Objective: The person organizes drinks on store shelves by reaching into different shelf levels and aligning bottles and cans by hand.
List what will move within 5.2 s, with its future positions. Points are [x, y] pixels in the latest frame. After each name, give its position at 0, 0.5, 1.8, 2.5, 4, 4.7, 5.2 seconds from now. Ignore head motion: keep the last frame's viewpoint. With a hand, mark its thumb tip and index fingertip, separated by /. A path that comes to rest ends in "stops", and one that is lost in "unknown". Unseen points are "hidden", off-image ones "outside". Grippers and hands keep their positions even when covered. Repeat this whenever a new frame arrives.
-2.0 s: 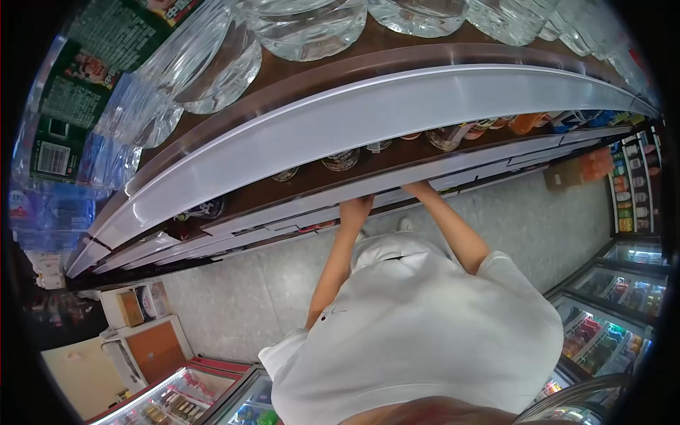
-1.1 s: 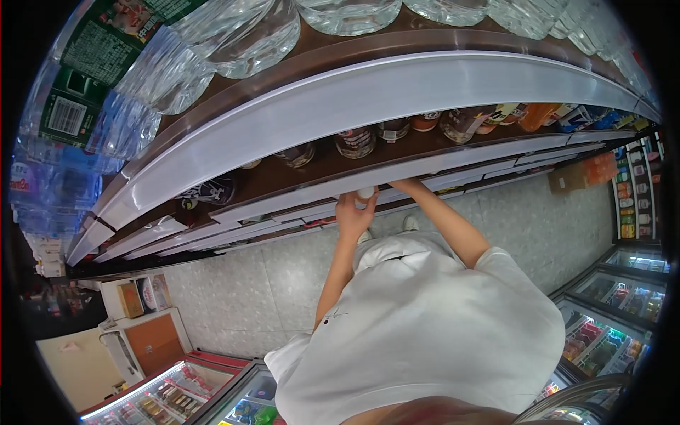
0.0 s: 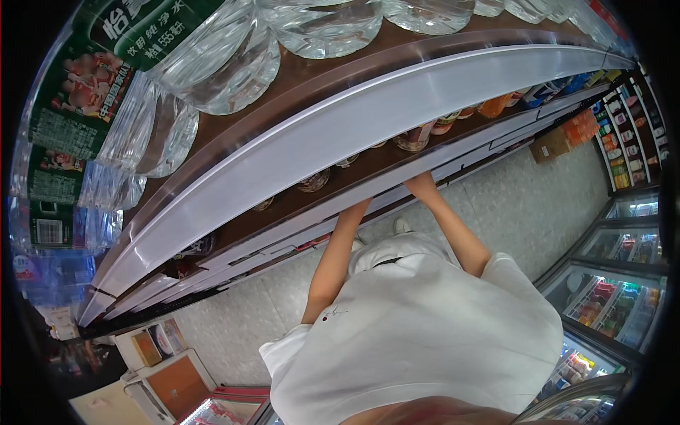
left hand: [375, 179]/[372, 171] [364, 179]/[357, 164] [369, 183]/[361, 172] [369, 182]/[364, 171] [369, 183]/[363, 172] [371, 182]/[365, 169] [365, 187]/[357, 173]
right hand: [400, 171]/[400, 163] [410, 163]/[413, 161] [410, 162]/[414, 157] [411, 161]/[415, 156] [410, 161]/[413, 157] [403, 171]/[405, 164] [386, 193]/[389, 180]

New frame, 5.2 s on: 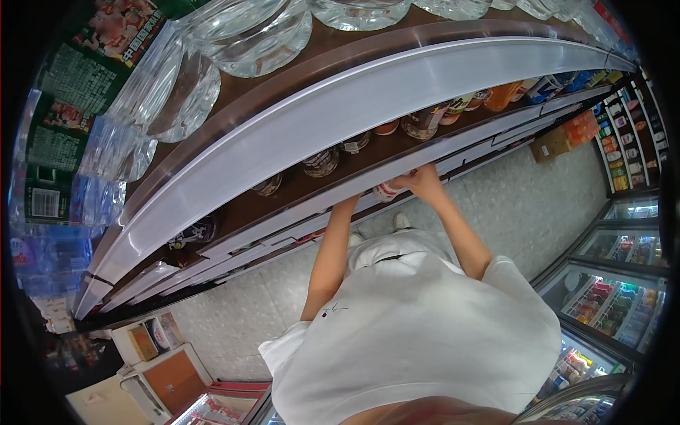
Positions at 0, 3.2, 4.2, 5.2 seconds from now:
right hand: [393, 182]/[395, 169] [393, 167]/[395, 160] [428, 253]/[429, 254] [461, 195]/[459, 194]

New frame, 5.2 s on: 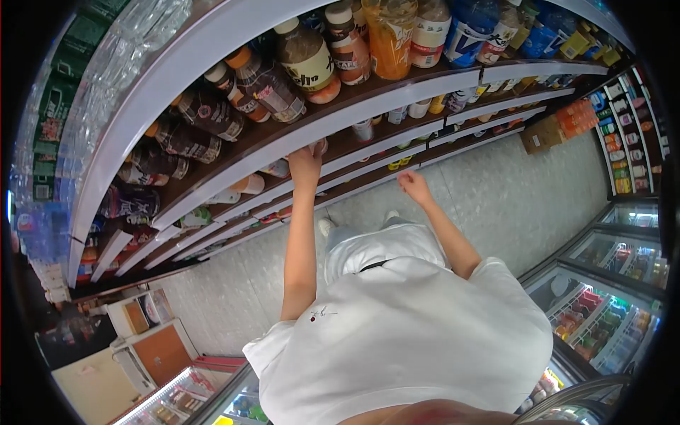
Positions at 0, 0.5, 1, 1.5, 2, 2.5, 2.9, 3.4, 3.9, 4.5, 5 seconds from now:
peach-colored bottle with white cap: [317, 148] [312, 172] [299, 185] [306, 170] [340, 140] hidden hidden hidden hidden hidden hidden
pale-labeled drink bottle: [363, 130] [361, 126] [312, 155] hidden hidden hidden hidden hidden hidden hidden hidden
yellow drink bottle with white cap: hidden hidden hidden hidden hidden hidden hidden [383, 120] [383, 131] [377, 140] [394, 121]
left hand: [320, 144]/[308, 133] [314, 180]/[300, 169] [305, 188]/[296, 172] [312, 175]/[306, 158] [353, 128]/[346, 122] [367, 120]/[362, 112] [380, 109]/[377, 105] [386, 112]/[382, 105] [384, 145]/[386, 128] [378, 149]/[376, 131] [392, 125]/[388, 112]
right hand: [399, 179]/[398, 178] [353, 129]/[365, 113] [309, 146]/[316, 132] [366, 179]/[368, 178] [426, 231]/[427, 234] [444, 193]/[445, 196] [437, 174]/[435, 175] [410, 109]/[414, 101] [395, 95]/[400, 90] [375, 102]/[376, 98] [415, 118]/[415, 114]

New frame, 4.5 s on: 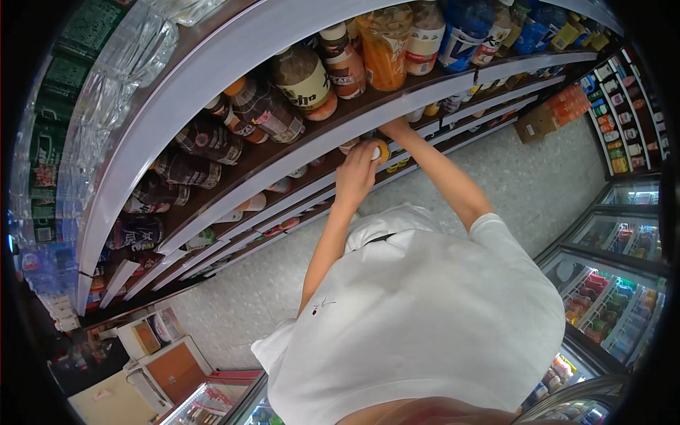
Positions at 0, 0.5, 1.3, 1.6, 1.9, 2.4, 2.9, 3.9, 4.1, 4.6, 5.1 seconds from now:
yellow drink bottle with white cap: [377, 152] [391, 131] [402, 123] stops
brown drink bottle with white cap: hidden hidden hidden hidden hidden hidden hidden [431, 118] [435, 115] [448, 108] [446, 106]
left hand: [379, 160]/[376, 143] [391, 135]/[386, 122] [402, 111]/[400, 105] [422, 107]/[418, 107] [426, 105]/[423, 105] [426, 98]/[424, 96] [430, 109]/[426, 107] [439, 117]/[434, 110] [441, 115]/[438, 109] [453, 112]/[451, 104] [451, 99]/[446, 94]
right hand: [371, 111]/[371, 107] [412, 125]/[411, 120] [445, 157]/[442, 156] [439, 143]/[437, 141] [448, 105]/[450, 98] [442, 99]/[443, 88] [440, 96]/[442, 88] [434, 97]/[435, 92] [422, 100]/[422, 95] [449, 96]/[448, 91] [464, 96]/[464, 92]

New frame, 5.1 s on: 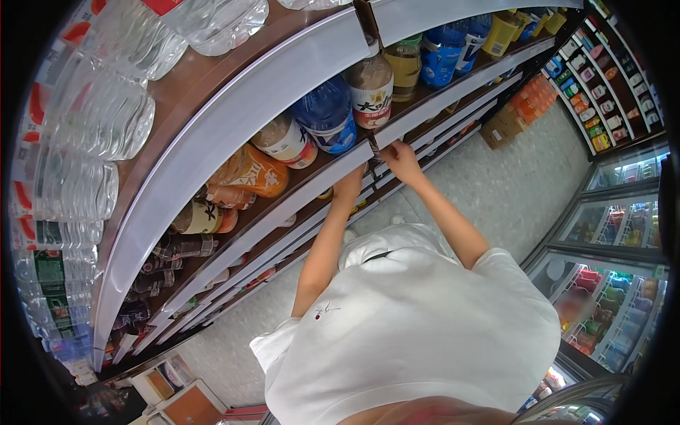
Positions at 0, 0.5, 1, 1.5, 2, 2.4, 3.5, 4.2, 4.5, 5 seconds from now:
left hand: [365, 161]/[361, 155] [363, 148]/[360, 149] stops

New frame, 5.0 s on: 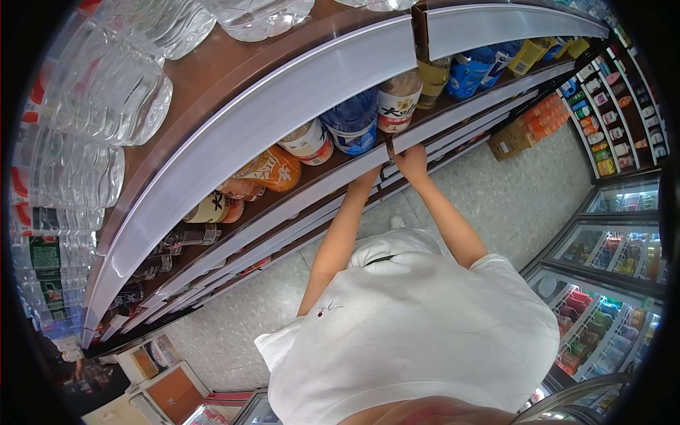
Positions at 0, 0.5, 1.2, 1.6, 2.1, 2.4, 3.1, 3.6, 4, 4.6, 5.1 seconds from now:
purple-labeled bottle with black cap: hidden [398, 157] [397, 158] [406, 156] [422, 168] [428, 170] [439, 173] [454, 168] [449, 158] [446, 158] [446, 151]
purple and white labeled bottle: hidden hidden hidden hidden hidden hidden hidden [398, 154] [397, 152] [382, 151] [382, 151]
left hand: [380, 146]/[379, 148] [383, 144]/[379, 145] [380, 136]/[375, 137] [370, 137]/[365, 137] [383, 142]/[376, 141] [393, 149]/[385, 139] [418, 129]/[412, 123] [405, 127]/[397, 120] [403, 129]/[393, 118] [364, 130]/[358, 124] [381, 132]/[373, 126]
right hand: [389, 148]/[395, 144] [390, 151]/[396, 146] [394, 155]/[405, 141] [408, 159]/[420, 146] [422, 165]/[434, 152] [426, 166]/[438, 155] [439, 170]/[449, 158] [454, 164]/[459, 151] [448, 157]/[453, 143] [445, 155]/[449, 141] [448, 151]/[453, 136]

